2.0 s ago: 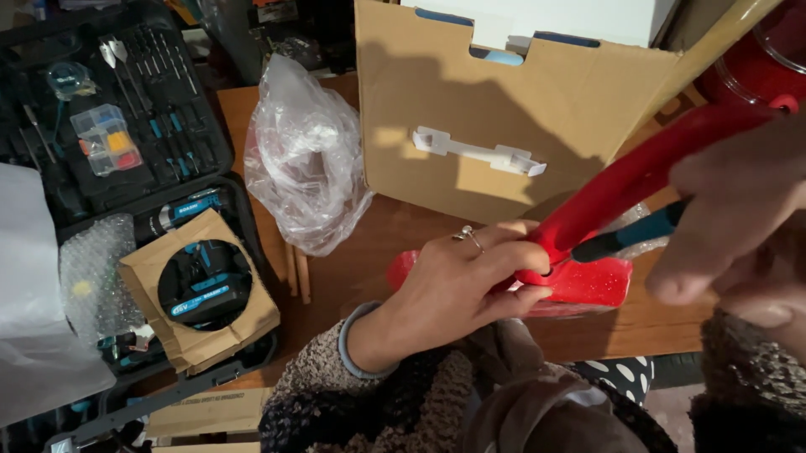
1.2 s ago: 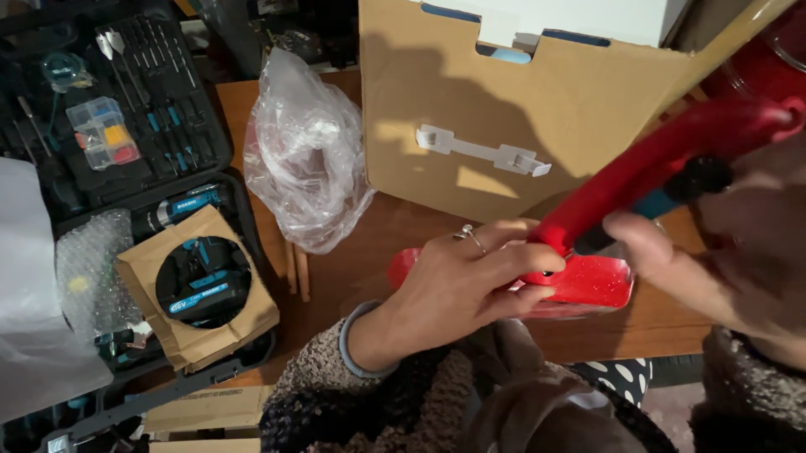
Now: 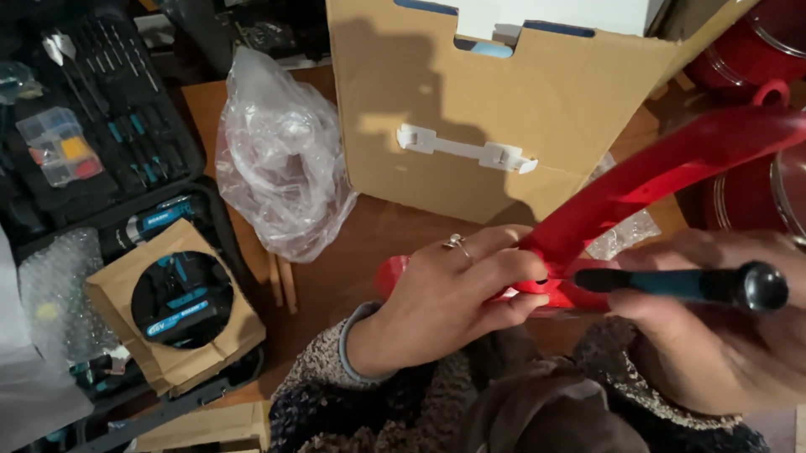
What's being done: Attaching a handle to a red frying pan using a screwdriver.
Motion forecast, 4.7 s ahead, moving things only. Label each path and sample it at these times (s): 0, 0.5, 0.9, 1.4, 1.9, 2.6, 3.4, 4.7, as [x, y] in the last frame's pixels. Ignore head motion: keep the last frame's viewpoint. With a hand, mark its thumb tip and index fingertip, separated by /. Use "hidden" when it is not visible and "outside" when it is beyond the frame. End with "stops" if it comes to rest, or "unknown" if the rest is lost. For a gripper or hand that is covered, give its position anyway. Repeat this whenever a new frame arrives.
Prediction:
black and teal screwdriver: [674, 284] [653, 271] [673, 289] [679, 290] [664, 316] [669, 289] [680, 308] [666, 304]
right hand: [613, 292]/[673, 246] [601, 278]/[667, 264] [634, 296]/[613, 255] [590, 298]/[649, 264] [615, 323]/[621, 272] [583, 294]/[623, 268] [605, 305]/[638, 268] [610, 307]/[623, 286]

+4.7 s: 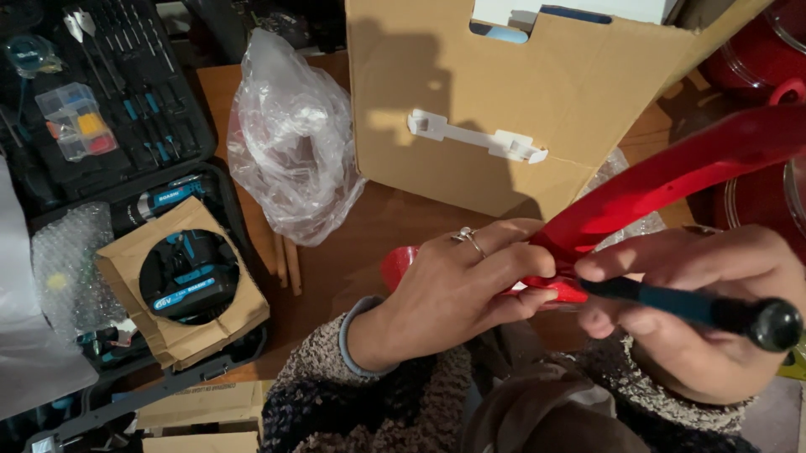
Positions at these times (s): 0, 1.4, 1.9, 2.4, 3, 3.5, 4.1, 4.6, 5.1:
black and teal screwdriver: [680, 303] [691, 293] [689, 330] [676, 316] [692, 303] [708, 288] [701, 278] [705, 283] [704, 284]
left hand: [549, 298]/[537, 265] [546, 299]/[539, 267] [548, 297]/[530, 249] [548, 294]/[527, 227] stops
right hand: [622, 305]/[637, 284] [602, 301]/[628, 250] [601, 322]/[623, 277] [609, 310]/[622, 273] [580, 289]/[661, 269] [599, 291]/[627, 269] [600, 279]/[632, 261] [598, 280]/[628, 260] [600, 286]/[638, 253]

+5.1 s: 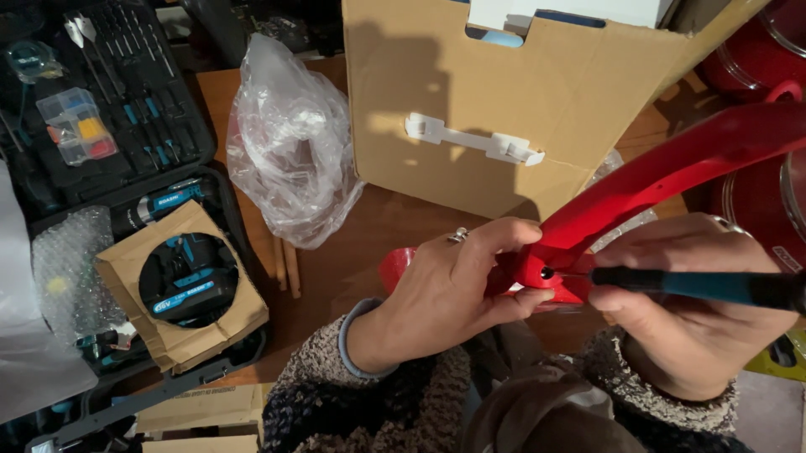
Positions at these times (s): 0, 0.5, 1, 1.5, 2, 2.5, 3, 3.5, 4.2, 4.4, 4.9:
black and teal screwdriver: [695, 284] [689, 280] [680, 266] [675, 267] [650, 270] [676, 262] [690, 261] [700, 303] [686, 262] [676, 275] [699, 280]
long red pan handle: [662, 170] [662, 171] [665, 178] [666, 172] [667, 178] [667, 178] [673, 180] [675, 178] [673, 156] [666, 149] [668, 143]
left hand: [545, 296]/[526, 226] [548, 296]/[527, 227] [553, 300]/[534, 230] [552, 294]/[532, 227] [554, 297]/[529, 230] [554, 298]/[532, 229] [553, 300]/[533, 237] [550, 298]/[537, 234] [550, 293]/[540, 225] [551, 287]/[537, 216] [551, 284]/[538, 213]
right hand: [594, 287]/[631, 254] [574, 283]/[610, 256] [564, 275]/[608, 252] [587, 279]/[607, 247] [593, 288]/[604, 251] [584, 272]/[611, 253] [585, 265]/[614, 255] [591, 271]/[637, 272] [578, 263]/[639, 235] [571, 273]/[621, 241] [567, 259]/[653, 254]

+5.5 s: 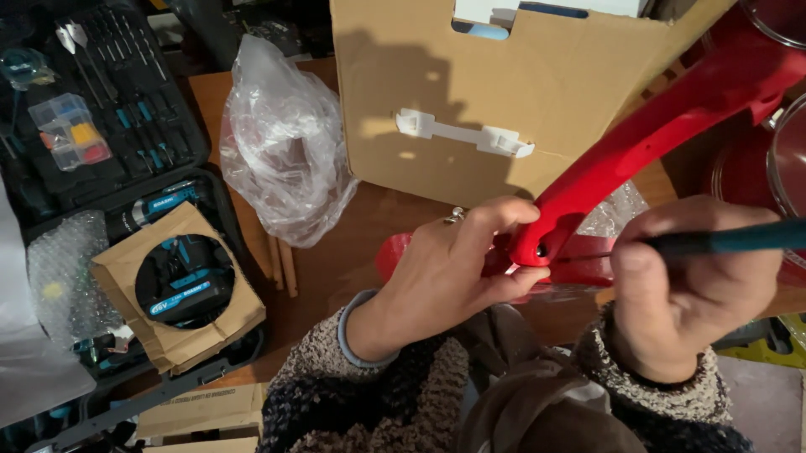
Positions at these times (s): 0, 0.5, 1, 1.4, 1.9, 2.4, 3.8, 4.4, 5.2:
black and teal screwdriver: [705, 243] [692, 231] [683, 244] [659, 229] [654, 246] [651, 243] [759, 241] [608, 223] [587, 213]
long red pan handle: [649, 135] [649, 137] [646, 134] [647, 135] [644, 134] [642, 130] [621, 121] [570, 93] [547, 90]
red frying pan: [506, 264] [507, 266] [505, 264] [506, 265] [505, 265] [503, 264] [506, 258] [491, 248] [487, 246]
left hand: [542, 275]/[524, 210] [543, 277]/[525, 209] [539, 273]/[524, 206] [542, 274]/[522, 208] [541, 272]/[522, 207] [542, 270]/[522, 205] [537, 265]/[514, 195] [507, 244]/[483, 166] [508, 222]/[489, 144]
right hand: [626, 242]/[684, 224] [593, 241]/[643, 220] [586, 262]/[615, 232] [610, 259]/[613, 226] [566, 260]/[620, 232] [562, 263]/[603, 220] [750, 253]/[731, 231] [561, 194]/[582, 181] [529, 208]/[555, 187]

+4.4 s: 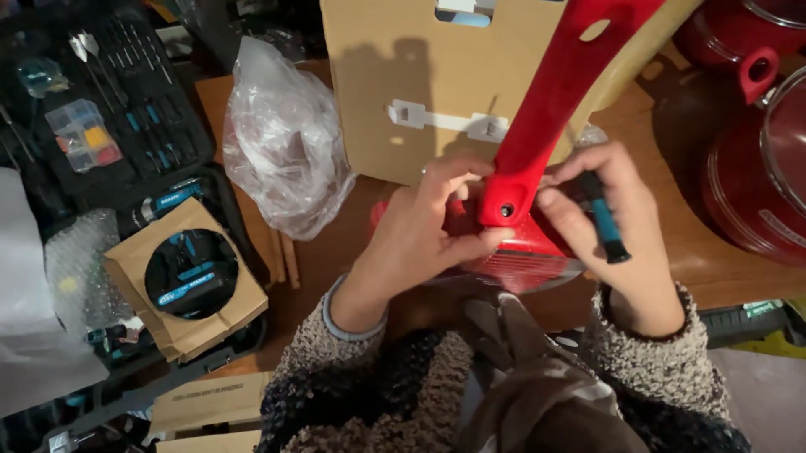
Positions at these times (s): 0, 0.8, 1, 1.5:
black and teal screwdriver: [601, 214] [581, 205] stops
long red pan handle: [558, 88] [536, 86] [534, 84] [525, 81]
left hand: [502, 238]/[477, 162] [503, 216]/[482, 141] [502, 217]/[478, 141] [499, 216]/[470, 142]
right hand: [555, 187]/[575, 173] [524, 203]/[549, 181] stops

